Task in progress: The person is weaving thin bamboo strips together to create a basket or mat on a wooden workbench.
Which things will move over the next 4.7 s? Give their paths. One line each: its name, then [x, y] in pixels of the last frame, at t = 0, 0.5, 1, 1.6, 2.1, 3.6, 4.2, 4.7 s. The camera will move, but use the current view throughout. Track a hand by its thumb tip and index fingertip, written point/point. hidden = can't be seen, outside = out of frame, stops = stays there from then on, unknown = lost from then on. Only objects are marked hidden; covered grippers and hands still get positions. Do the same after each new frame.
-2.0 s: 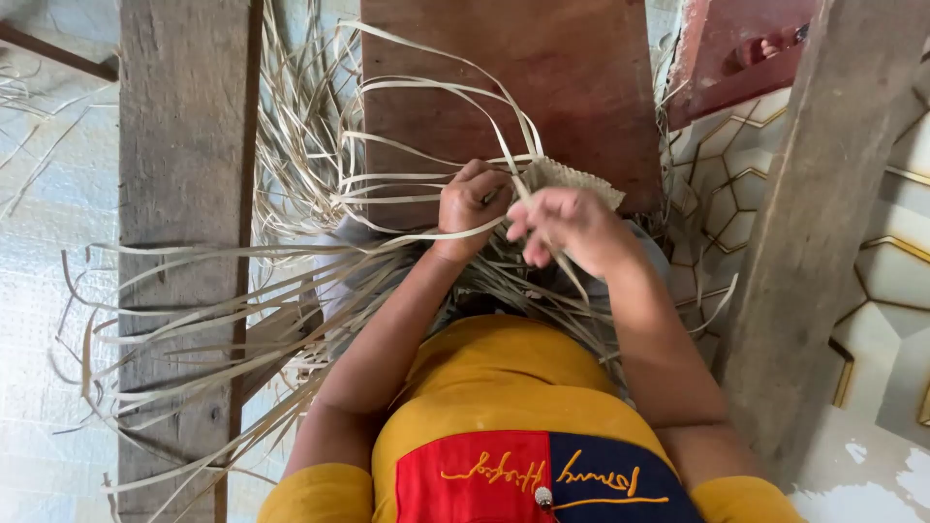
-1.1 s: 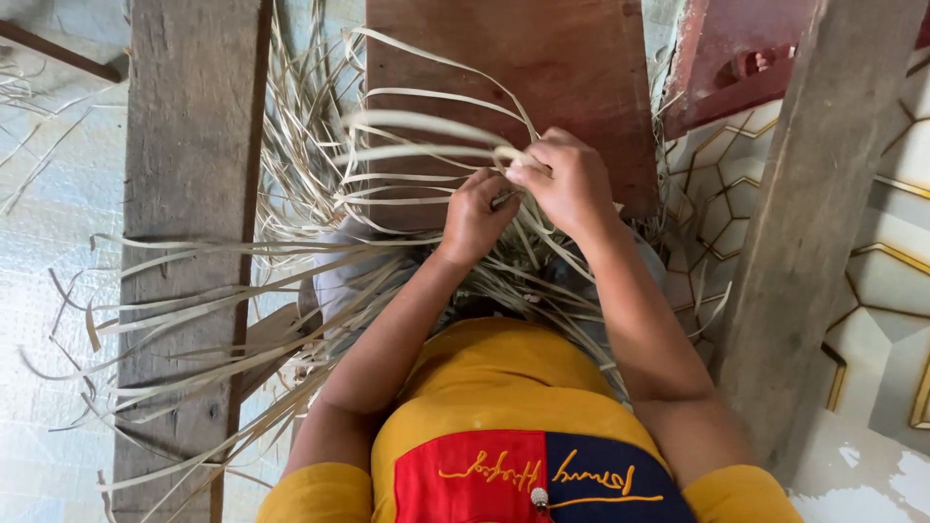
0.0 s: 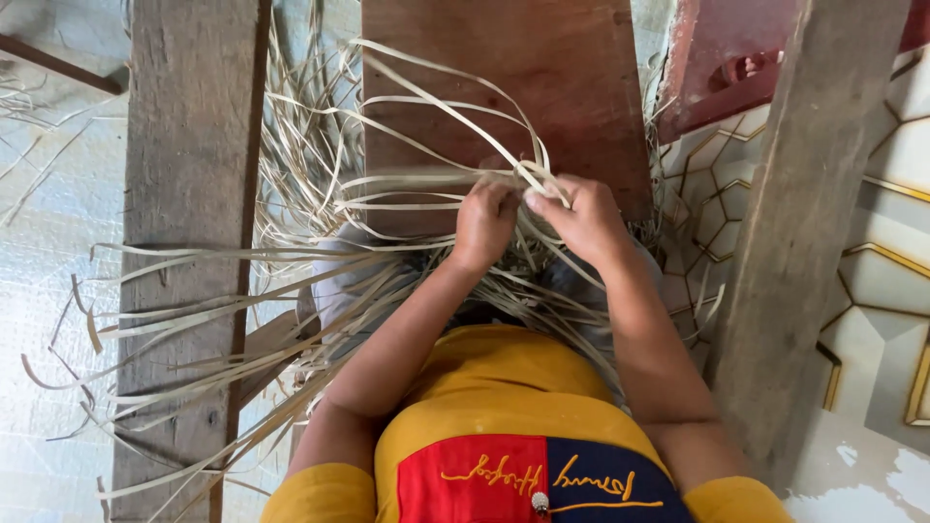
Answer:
partly woven bamboo piece with loose strips: [535, 211] [548, 208] [541, 210] [531, 215] [547, 210] [547, 217] [553, 202] [541, 196]
left hand: [515, 188]/[518, 188] [516, 196]/[515, 205] [520, 194]/[520, 198] [520, 200]/[519, 202] [513, 184]/[516, 189] [426, 219]/[418, 226] [528, 180]/[515, 174] [492, 184]/[484, 191]
right hand: [529, 202]/[540, 203] [657, 59]/[662, 124] [507, 149]/[503, 141] [452, 194]/[452, 189] [507, 161]/[529, 164] [520, 184]/[528, 183] [501, 100]/[522, 116] [495, 54]/[502, 52]

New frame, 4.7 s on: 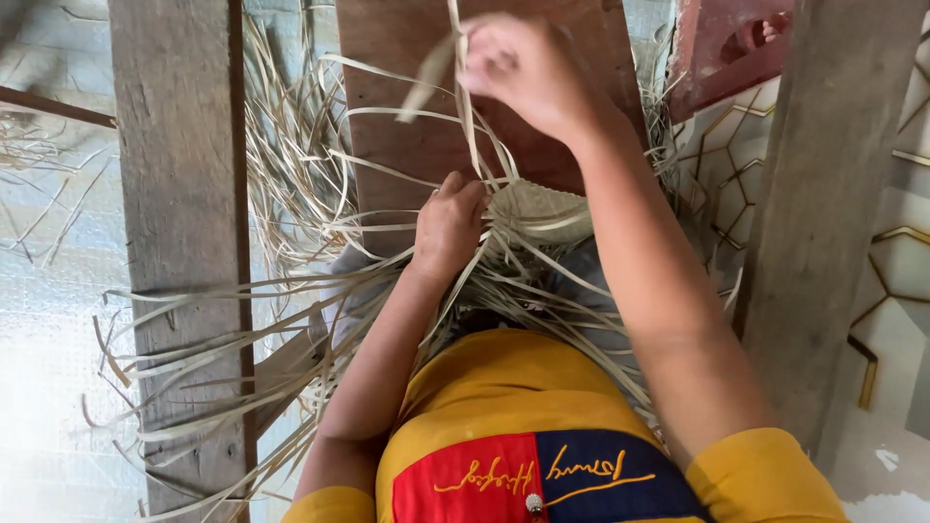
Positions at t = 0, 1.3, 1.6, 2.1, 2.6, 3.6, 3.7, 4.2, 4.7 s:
left hand: [482, 199]/[474, 207] [489, 215]/[485, 206] [490, 213]/[486, 203] [488, 200]/[486, 192] [485, 204]/[486, 199] [487, 205]/[504, 202] [495, 204]/[512, 197] stops
right hand: [461, 76]/[468, 74] [526, 202]/[531, 197] [527, 195]/[532, 190] [530, 193]/[531, 182] [526, 190]/[525, 185] [528, 193]/[527, 188] [528, 194]/[528, 187] [499, 189]/[504, 186] [509, 236]/[513, 228]

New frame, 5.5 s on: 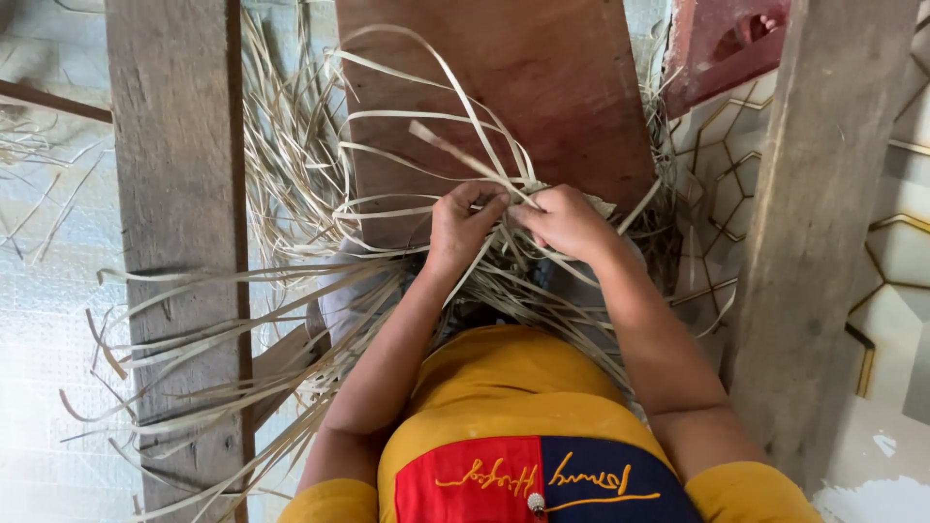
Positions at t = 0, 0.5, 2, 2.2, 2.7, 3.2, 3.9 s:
partly woven bamboo piece with loose strips: [523, 215] [532, 212] [538, 198] [540, 196] [531, 216] [542, 200] [534, 206]
right hand: [518, 218]/[531, 245] [508, 175]/[513, 168] [524, 220]/[533, 236] [515, 205]/[518, 211] [514, 178]/[517, 181] unknown

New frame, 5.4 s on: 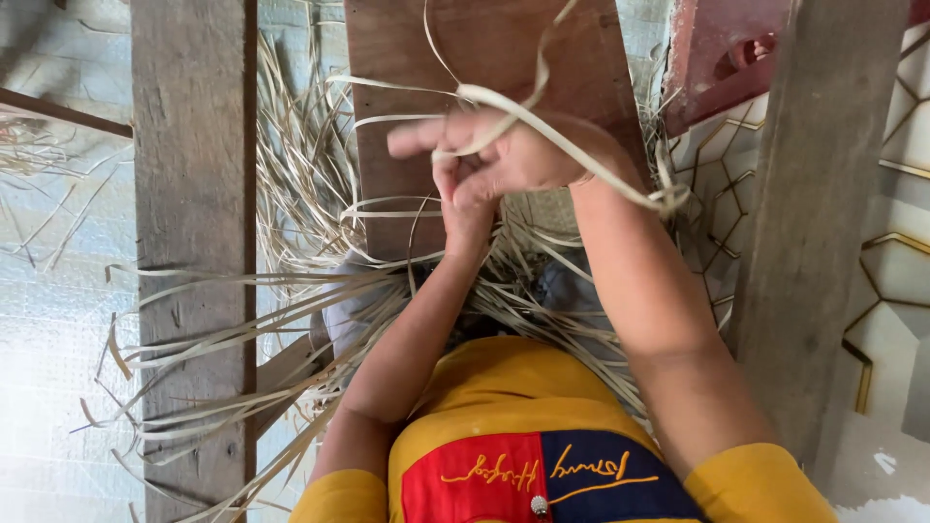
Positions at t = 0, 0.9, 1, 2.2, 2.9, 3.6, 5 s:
partly woven bamboo piece with loose strips: [538, 215] [526, 225] [527, 223] [536, 219] [532, 221] [533, 224] [513, 211]
left hand: [497, 180]/[489, 198] [448, 176]/[430, 161] [404, 173]/[386, 157] [506, 204]/[505, 202] [506, 207]/[509, 199] [510, 208]/[510, 202] [498, 180]/[498, 181]
right hand: [459, 204]/[412, 161] [512, 203]/[520, 199] [517, 201]/[525, 197] [528, 193]/[532, 188] [525, 206]/[545, 200] [515, 192]/[516, 195] [515, 190]/[523, 186]

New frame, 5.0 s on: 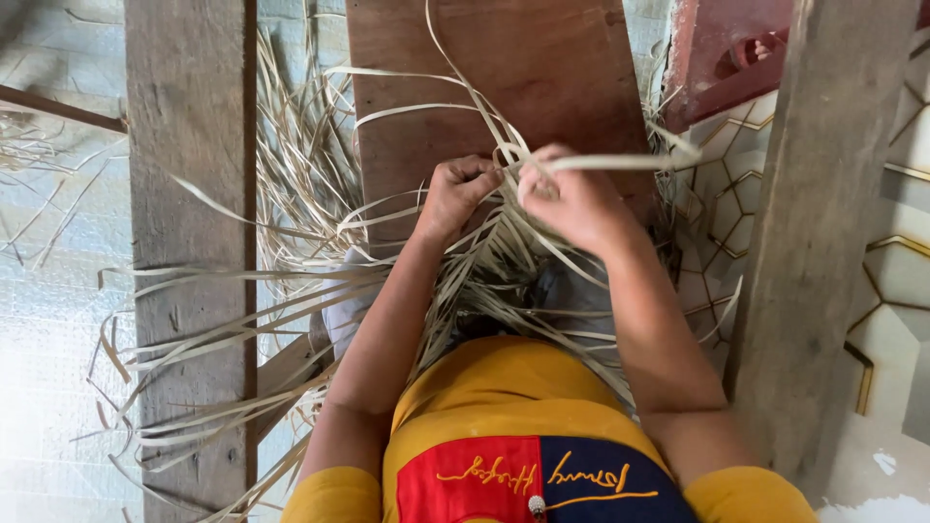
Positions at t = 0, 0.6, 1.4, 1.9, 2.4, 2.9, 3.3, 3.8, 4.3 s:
partly woven bamboo piece with loose strips: [520, 212] [550, 208] [545, 212] [547, 211] [528, 210] [535, 219] [547, 223] [555, 219] [555, 219]
left hand: [505, 180]/[505, 182] [512, 175]/[511, 180] [520, 188]/[511, 192] [524, 188]/[521, 181] [511, 179]/[509, 191] [512, 187]/[511, 185] [528, 189]/[516, 191] [533, 192]/[515, 202] [533, 193]/[526, 189]
right hand: [523, 192]/[531, 188] [558, 156]/[560, 156] [523, 161]/[526, 164] [522, 158]/[524, 156] [534, 224]/[549, 228] [541, 206]/[560, 231] [542, 188]/[542, 182] [545, 151]/[547, 160] [528, 145]/[534, 143]

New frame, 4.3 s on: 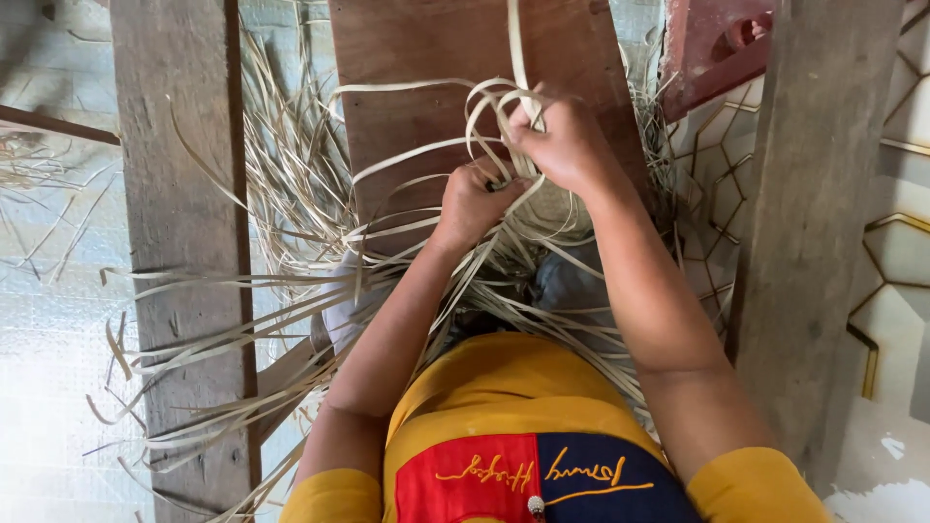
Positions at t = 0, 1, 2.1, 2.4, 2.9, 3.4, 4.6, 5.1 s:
partly woven bamboo piece with loose strips: [543, 212] [536, 215] [533, 193] [542, 211] [530, 218] stops
left hand: [521, 187]/[515, 184] [515, 184]/[503, 189] [498, 129]/[487, 144] outside [493, 210]/[501, 203] [431, 221]/[437, 208] [545, 200]/[551, 194] [504, 99]/[502, 95]
right hand: [511, 139]/[517, 138] [508, 182]/[538, 175] [541, 222]/[541, 217] [535, 253]/[568, 270] [521, 203]/[530, 184] [532, 186]/[541, 184] [524, 201]/[526, 176] [520, 188]/[521, 187]

